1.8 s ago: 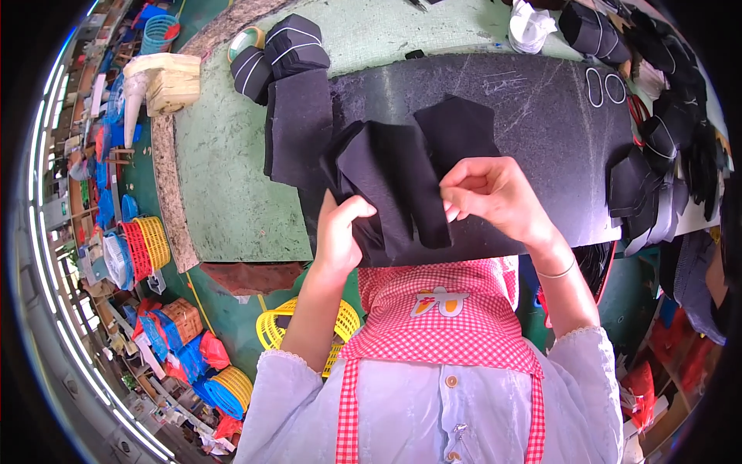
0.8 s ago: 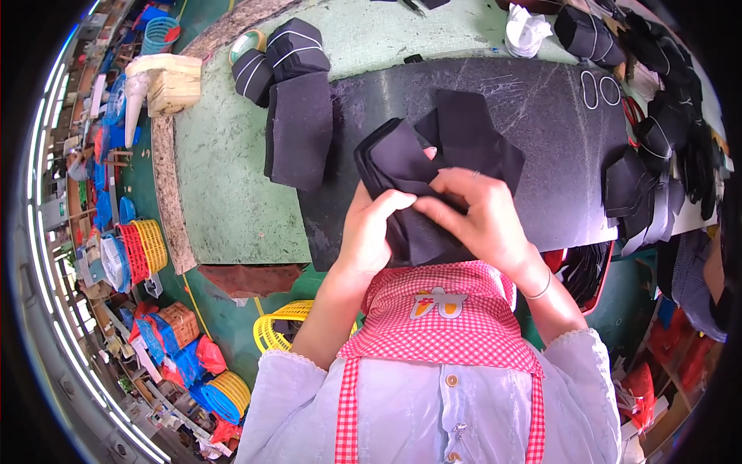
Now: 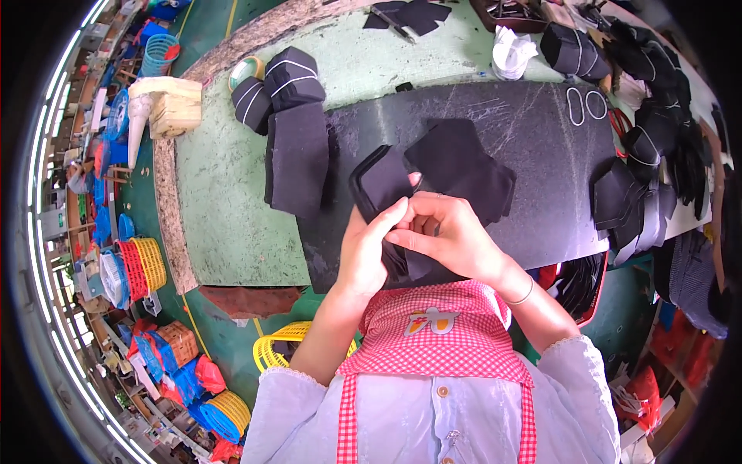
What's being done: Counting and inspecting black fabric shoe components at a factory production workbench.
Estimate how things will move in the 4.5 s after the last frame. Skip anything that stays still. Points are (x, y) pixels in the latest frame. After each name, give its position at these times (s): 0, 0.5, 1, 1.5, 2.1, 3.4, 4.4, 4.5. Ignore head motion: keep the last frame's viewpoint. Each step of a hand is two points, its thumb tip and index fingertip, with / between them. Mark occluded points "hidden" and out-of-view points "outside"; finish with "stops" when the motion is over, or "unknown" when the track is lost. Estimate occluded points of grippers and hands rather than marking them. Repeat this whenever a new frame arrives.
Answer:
stack of black fabric pieces: (388, 197) (360, 215) (393, 216) (361, 212) (367, 213) (392, 212) (320, 211) (309, 215)
black fabric piece: hidden hidden (411, 202) (456, 178) (445, 157) hidden hidden hidden
black fabric piece: hidden hidden hidden hidden (398, 208) (470, 162) hidden hidden
black fabric piece: hidden hidden hidden hidden hidden (404, 206) (445, 187) (474, 173)
left hand: (395, 204)/(400, 177) (352, 201)/(364, 176) (410, 236)/(427, 182) (354, 223)/(364, 173) (378, 230)/(390, 169) (383, 202)/(412, 171) (328, 216)/(320, 176) (317, 216)/(308, 174)
right hand: (395, 238)/(406, 234) (458, 190)/(480, 174) (422, 240)/(416, 240) (489, 176)/(492, 171) (439, 213)/(438, 209) (409, 241)/(417, 221) (468, 181)/(470, 183) (487, 170)/(493, 167)

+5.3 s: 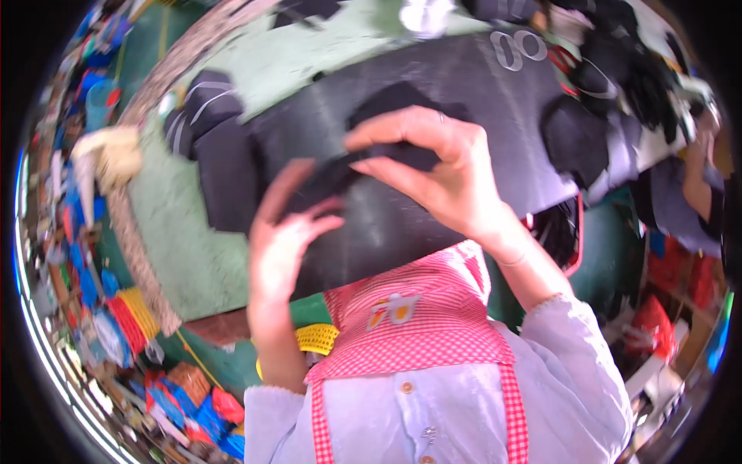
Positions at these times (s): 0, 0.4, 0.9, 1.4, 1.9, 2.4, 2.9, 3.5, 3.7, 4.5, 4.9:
stack of black fabric pieces: (342, 174) (320, 178) (338, 191) (331, 188) (315, 186) (311, 196) (274, 213) (304, 194) (286, 201) (323, 194) (275, 211)
black fabric piece: hidden hidden hidden (351, 166) (334, 170) (338, 184) (385, 161) (391, 120) hidden hidden hidden
black fabric piece: hidden hidden hidden hidden hidden hidden hidden (353, 179) (408, 140) (397, 125) hidden
black fabric piece: hidden hidden hidden hidden hidden hidden hidden hidden hidden (329, 188) (395, 141)
left hand: (294, 219)/(315, 173) (246, 194)/(319, 148) (345, 214)/(352, 157) (338, 205)/(305, 144) (326, 208)/(285, 154) (313, 218)/(285, 158) (261, 223)/(266, 179) (298, 209)/(298, 173) (277, 214)/(276, 181) (324, 216)/(311, 166) (272, 231)/(279, 181)
right hand: (370, 177)/(361, 151) (326, 230)/(343, 209) (363, 214)/(354, 211) (358, 207)/(358, 203) (343, 210)/(340, 204) (357, 207)/(354, 207) (408, 139)/(407, 142) (390, 166)/(400, 164) (425, 127)/(437, 117) (368, 194)/(368, 196) (419, 147)/(436, 130)

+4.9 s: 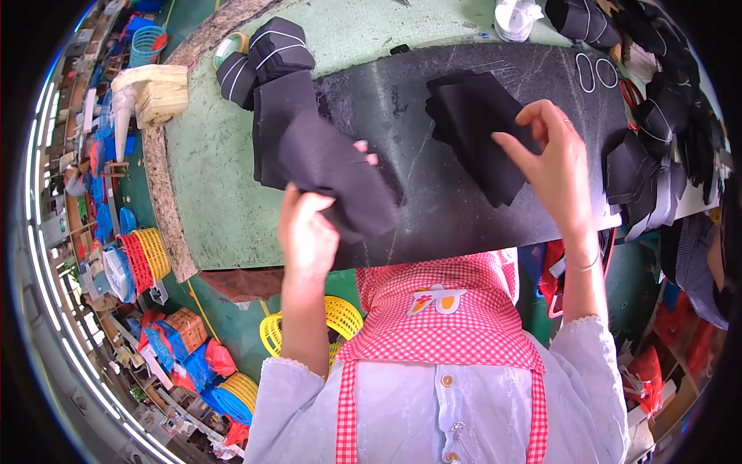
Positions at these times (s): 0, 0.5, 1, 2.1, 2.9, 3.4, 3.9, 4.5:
stack of black fabric pieces: (339, 176) (336, 166) (414, 160) (419, 164) (412, 163) (411, 155) (402, 162) (421, 160)
black fabric piece: hidden hidden hidden (433, 147) (481, 116) (481, 116) (481, 116) hidden
black fabric piece: hidden hidden hidden hidden hidden hidden (427, 165) (484, 118)
left hand: (333, 197)/(347, 146) (325, 169)/(340, 151) (408, 174)/(444, 156) (423, 203)/(394, 127) (395, 190)/(392, 144) (405, 184)/(404, 139) (392, 197)/(396, 154) (413, 186)/(427, 176)
right hand: (497, 146)/(516, 134) (513, 127)/(531, 118) (438, 195)/(437, 191) (436, 194)/(432, 190) (432, 199)/(440, 179) (429, 202)/(428, 190) (453, 178)/(455, 176) (436, 199)/(447, 186)

